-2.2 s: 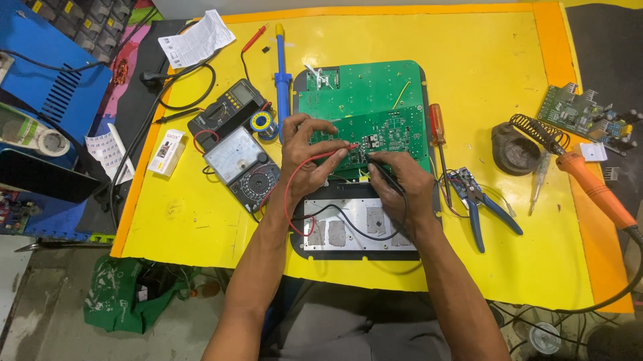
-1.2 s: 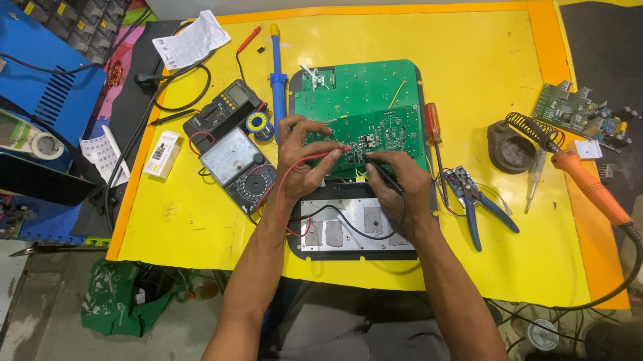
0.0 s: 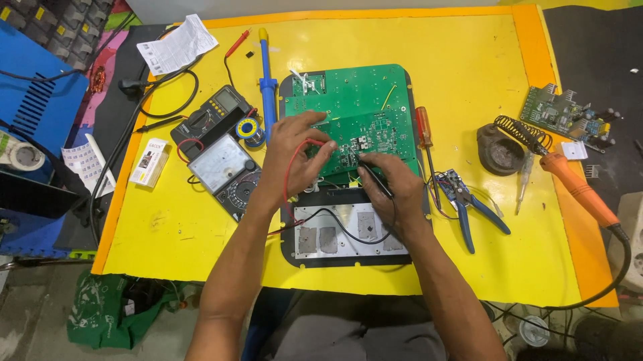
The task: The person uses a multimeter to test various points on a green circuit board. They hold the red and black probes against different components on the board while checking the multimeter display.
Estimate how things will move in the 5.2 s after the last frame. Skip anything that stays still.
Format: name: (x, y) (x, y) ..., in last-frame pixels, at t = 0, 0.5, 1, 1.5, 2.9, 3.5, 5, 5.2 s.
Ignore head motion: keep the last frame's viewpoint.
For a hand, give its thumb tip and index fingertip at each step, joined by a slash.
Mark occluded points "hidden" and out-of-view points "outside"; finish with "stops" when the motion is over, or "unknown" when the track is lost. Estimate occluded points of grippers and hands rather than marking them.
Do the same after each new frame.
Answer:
red multimeter probe: (320, 143) (338, 117) (340, 114) (343, 117) (341, 119) stops
black multimeter probe: (377, 180) (375, 182) (374, 179) (383, 170) (394, 160) stops
left hand: (334, 143)/(329, 145) (350, 124)/(340, 137) (349, 121)/(345, 133) (348, 124)/(340, 137) (348, 127)/(337, 138) (345, 125)/(335, 138) (346, 127)/(338, 135) (345, 126)/(339, 133)
right hand: (360, 167)/(361, 160) (359, 168)/(360, 161) (358, 167)/(359, 158) (362, 159)/(366, 151) (368, 153)/(373, 149) stops

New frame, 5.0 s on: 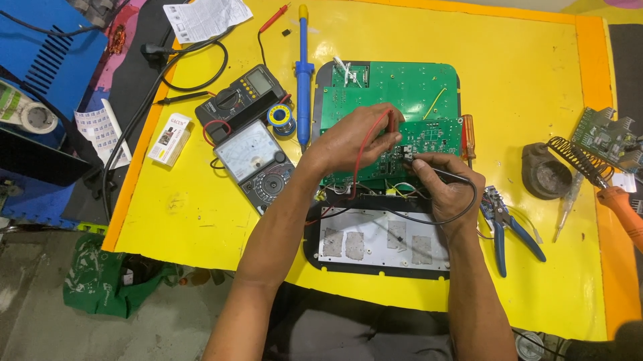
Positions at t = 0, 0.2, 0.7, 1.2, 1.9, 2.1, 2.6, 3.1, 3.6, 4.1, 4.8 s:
black multimeter probe: (443, 172) (443, 173) (443, 173) (443, 173) (439, 185) stops

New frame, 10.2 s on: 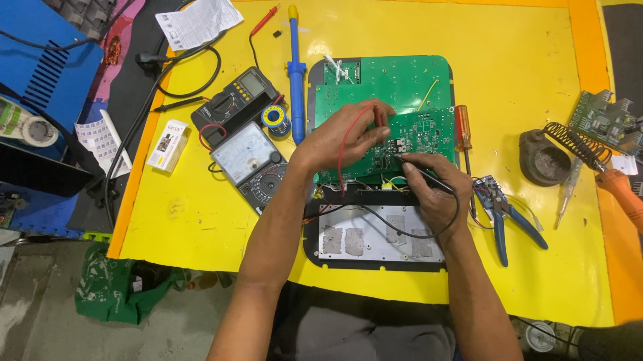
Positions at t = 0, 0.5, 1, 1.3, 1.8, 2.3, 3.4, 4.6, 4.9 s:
black multimeter probe: (430, 176) (429, 176) (433, 178) (432, 179) (421, 191) (419, 190) (420, 189) (423, 182) (423, 181)
left hand: (392, 127)/(381, 139) (390, 126)/(381, 137) (393, 131)/(382, 139) (395, 128)/(385, 139) (394, 133)/(384, 138) (396, 133)/(387, 136) (398, 138)/(391, 142) (400, 136)/(393, 138) (401, 135)/(395, 135)
right hand: (406, 163)/(405, 157) (407, 164)/(406, 157) (409, 165)/(406, 160) (408, 168)/(405, 161) (400, 171)/(398, 170) (401, 169)/(396, 167) (402, 171)/(403, 166) (406, 166)/(407, 160) (406, 165)/(407, 157)

